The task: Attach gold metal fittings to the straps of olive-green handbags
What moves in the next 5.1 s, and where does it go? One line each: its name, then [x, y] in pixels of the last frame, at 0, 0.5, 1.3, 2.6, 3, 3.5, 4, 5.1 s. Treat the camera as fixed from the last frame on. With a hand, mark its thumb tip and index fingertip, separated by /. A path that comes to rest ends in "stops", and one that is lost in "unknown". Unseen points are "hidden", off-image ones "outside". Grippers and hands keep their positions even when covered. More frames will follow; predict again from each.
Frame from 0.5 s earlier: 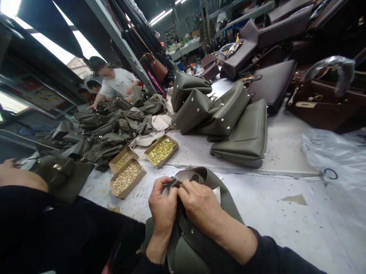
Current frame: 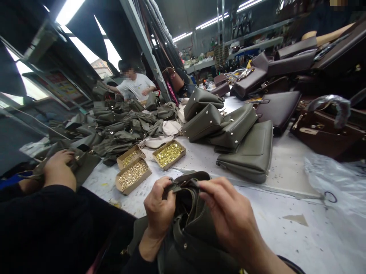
olive-green handbag: [189, 232] [187, 229] [184, 215] [175, 207] [161, 215] [142, 224] [120, 234] [147, 209]
small white cone-shaped glue bag: [221, 189] [221, 174] [215, 180] [165, 176] [134, 195] [130, 167] [130, 173] [130, 173]
left hand: [170, 189]/[172, 183] [174, 197]/[176, 197] [180, 202]/[179, 196] [174, 206]/[174, 199] [169, 203]/[177, 198] unknown
right hand: [206, 193]/[197, 186] [182, 191]/[180, 190] [185, 199]/[181, 192] [171, 171]/[166, 160] [132, 198]/[135, 197] [133, 176]/[134, 176] [138, 176]/[139, 176] [116, 167]/[125, 164]

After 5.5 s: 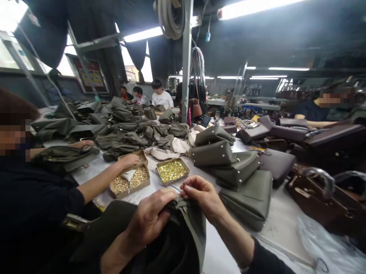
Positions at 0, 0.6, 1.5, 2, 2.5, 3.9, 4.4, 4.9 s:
olive-green handbag: [163, 244] [188, 243] [186, 260] [189, 263] [191, 266] [189, 263] [189, 262] [189, 260]
small gold rivet: [182, 189] [188, 206] [187, 224] [190, 229] hidden hidden hidden hidden
left hand: [170, 206]/[179, 199] [177, 218]/[187, 214] [177, 233]/[187, 233] [176, 236]/[187, 239] [175, 235]/[185, 236] [175, 233]/[186, 231] [175, 232]/[186, 228] [174, 232]/[188, 227]
right hand: [184, 189]/[184, 186] [192, 204]/[188, 207] [188, 222]/[184, 224] [190, 228]/[185, 229] [185, 229]/[185, 227] [187, 225]/[185, 226] stops

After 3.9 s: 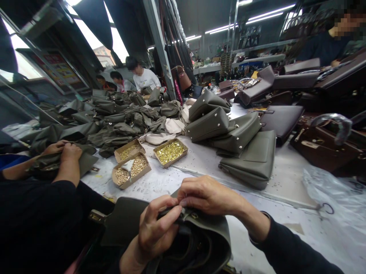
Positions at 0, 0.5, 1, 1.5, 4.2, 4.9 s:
olive-green handbag: [186, 240] [186, 238] [187, 235] [175, 229] [173, 219] [187, 242]
left hand: [171, 213]/[180, 211] [172, 212]/[180, 209] [171, 212]/[181, 207] [170, 216]/[177, 208] [115, 268]/[116, 249] [166, 273]/[162, 238]
right hand: [180, 205]/[179, 206] [182, 204]/[180, 206] [183, 201]/[181, 206] [176, 202]/[180, 209] [190, 198]/[187, 184] [204, 189]/[201, 181]

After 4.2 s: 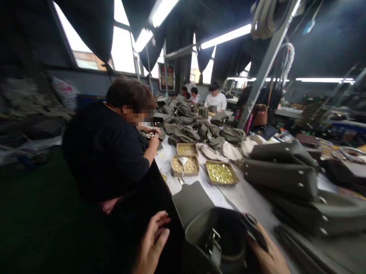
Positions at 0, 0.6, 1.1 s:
olive-green handbag: [217, 236] [229, 273] [243, 229]
left hand: [165, 230]/[165, 216] outside/[197, 242] [212, 209]/[212, 199]
right hand: [247, 232]/[243, 215] [274, 238]/[263, 226] [293, 243]/[290, 232]

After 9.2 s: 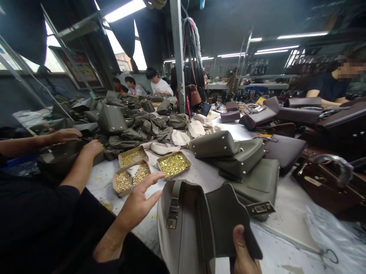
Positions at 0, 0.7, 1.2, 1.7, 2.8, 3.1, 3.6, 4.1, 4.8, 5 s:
olive-green handbag: [194, 227] [198, 228] [198, 227] [198, 226] [208, 232] [205, 237] [205, 235] [202, 241] [189, 245] [189, 243]
left hand: [161, 189]/[166, 175] [192, 174]/[185, 172] [185, 184]/[188, 173] [184, 183]/[189, 174] [188, 175]/[186, 179] [185, 177]/[182, 182] [183, 178]/[181, 183] [181, 181]/[179, 186] stops
right hand: [232, 228]/[237, 220] [245, 222]/[240, 212] [240, 213]/[230, 204] [242, 214]/[232, 203] [245, 203]/[235, 197] [238, 209]/[229, 205] [233, 207]/[238, 199] [185, 197]/[185, 181] [181, 191]/[180, 197] [181, 192]/[180, 198]

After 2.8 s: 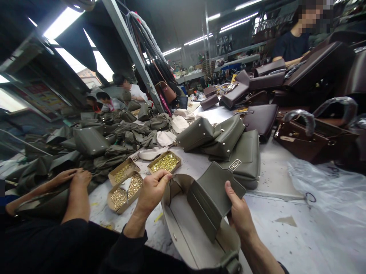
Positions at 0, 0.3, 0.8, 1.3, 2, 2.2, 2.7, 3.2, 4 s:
olive-green handbag: [200, 219] [199, 225] [199, 223] [194, 230] [186, 237] [185, 235] [178, 230] [172, 230] [173, 233]
left hand: [171, 173]/[172, 178] [168, 176]/[168, 182] [166, 178]/[167, 183] [165, 181]/[165, 187] [166, 183]/[165, 188] [166, 183]/[166, 188] [162, 183]/[164, 188] [162, 196]/[160, 195] [160, 198]/[165, 202]
right hand: [228, 181]/[222, 178] [223, 189]/[220, 187] [220, 188]/[227, 178] [171, 195]/[169, 180] [168, 191]/[171, 196] [169, 192]/[172, 197] [168, 192]/[170, 197] [164, 192]/[169, 199] [163, 198]/[167, 202]

